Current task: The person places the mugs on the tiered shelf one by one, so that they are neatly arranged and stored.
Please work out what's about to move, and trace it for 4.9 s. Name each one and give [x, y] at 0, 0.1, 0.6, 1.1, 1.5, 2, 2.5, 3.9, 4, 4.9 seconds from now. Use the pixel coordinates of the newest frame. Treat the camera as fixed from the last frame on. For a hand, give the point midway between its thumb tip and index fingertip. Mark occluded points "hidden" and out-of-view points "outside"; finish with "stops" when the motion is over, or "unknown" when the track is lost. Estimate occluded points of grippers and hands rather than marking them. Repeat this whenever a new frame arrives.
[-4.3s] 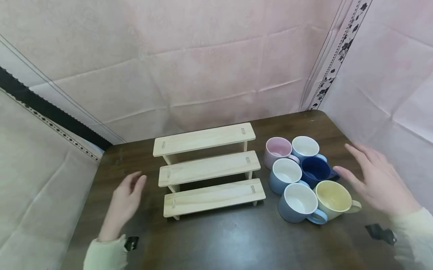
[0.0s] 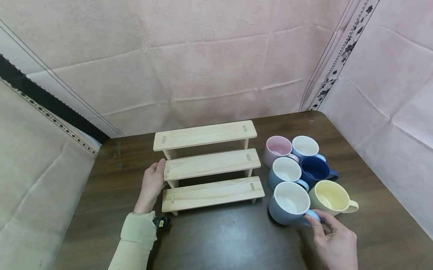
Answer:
light blue mug with white inside: [290, 203] [290, 203] [285, 192] [265, 169] [248, 155] [232, 141] [215, 131] [190, 122] [190, 121] [187, 123]
right hand: [307, 213] [308, 212] [305, 201] [284, 176] [267, 158] [249, 144] [231, 132] [203, 122] [202, 122] [198, 124]

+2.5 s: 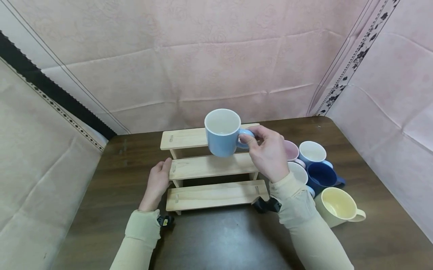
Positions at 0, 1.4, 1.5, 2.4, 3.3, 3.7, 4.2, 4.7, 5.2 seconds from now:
light blue mug with white inside: [223, 133] [198, 122] [197, 122] [194, 123] stops
pale yellow mug: [336, 207] [336, 207] [336, 207] [336, 207] [336, 207] [336, 207] [336, 207] [336, 207] [342, 215]
right hand: [239, 134] [211, 123] [210, 123] [206, 125] [238, 147] [296, 169] [383, 202] [361, 212] [357, 213]

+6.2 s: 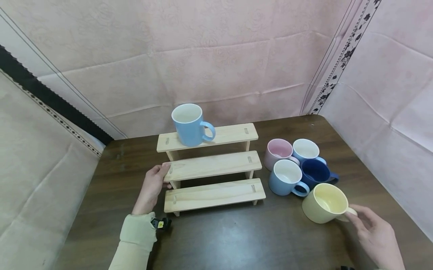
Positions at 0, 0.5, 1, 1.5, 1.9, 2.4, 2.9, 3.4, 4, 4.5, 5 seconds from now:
pale yellow mug: [325, 203] [325, 206] [324, 209] [331, 208] [333, 199] [320, 179] [291, 152] [266, 130] [247, 120] [236, 118] [230, 118]
right hand: [345, 211] [344, 215] [345, 217] [352, 217] [358, 209] [346, 187] [313, 156] [285, 132] [264, 121] [252, 117] [245, 117]

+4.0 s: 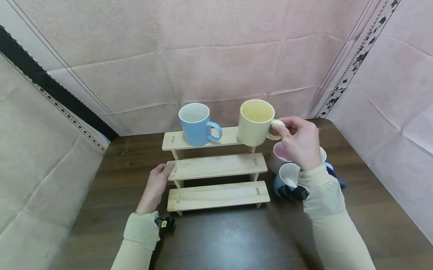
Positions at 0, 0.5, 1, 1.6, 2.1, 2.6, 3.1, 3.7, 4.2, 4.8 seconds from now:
pale yellow mug: [256, 122] [244, 119] [237, 119] stops
right hand: [273, 123] [260, 119] [253, 118] [250, 120] [250, 121] [249, 121] [260, 124] [319, 164] [320, 190] [309, 192]

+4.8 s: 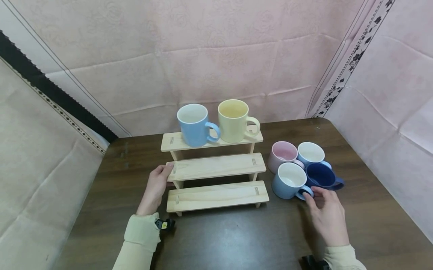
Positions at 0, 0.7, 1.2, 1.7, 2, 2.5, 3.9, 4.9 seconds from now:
light blue mug with white inside: [290, 181] [289, 182] [289, 182] [290, 183] [292, 183] [295, 180] [237, 169] [205, 161]
right hand: [307, 191] [300, 190] [301, 190] [304, 191] [307, 191] [313, 189] [254, 173] [220, 163]

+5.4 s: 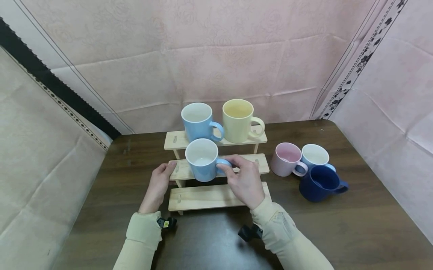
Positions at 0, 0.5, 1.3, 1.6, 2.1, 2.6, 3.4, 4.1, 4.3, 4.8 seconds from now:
right hand: [217, 163] [215, 162] [213, 162] [213, 163] [217, 164] [253, 172] [348, 178] [347, 181] [343, 182] [341, 182]

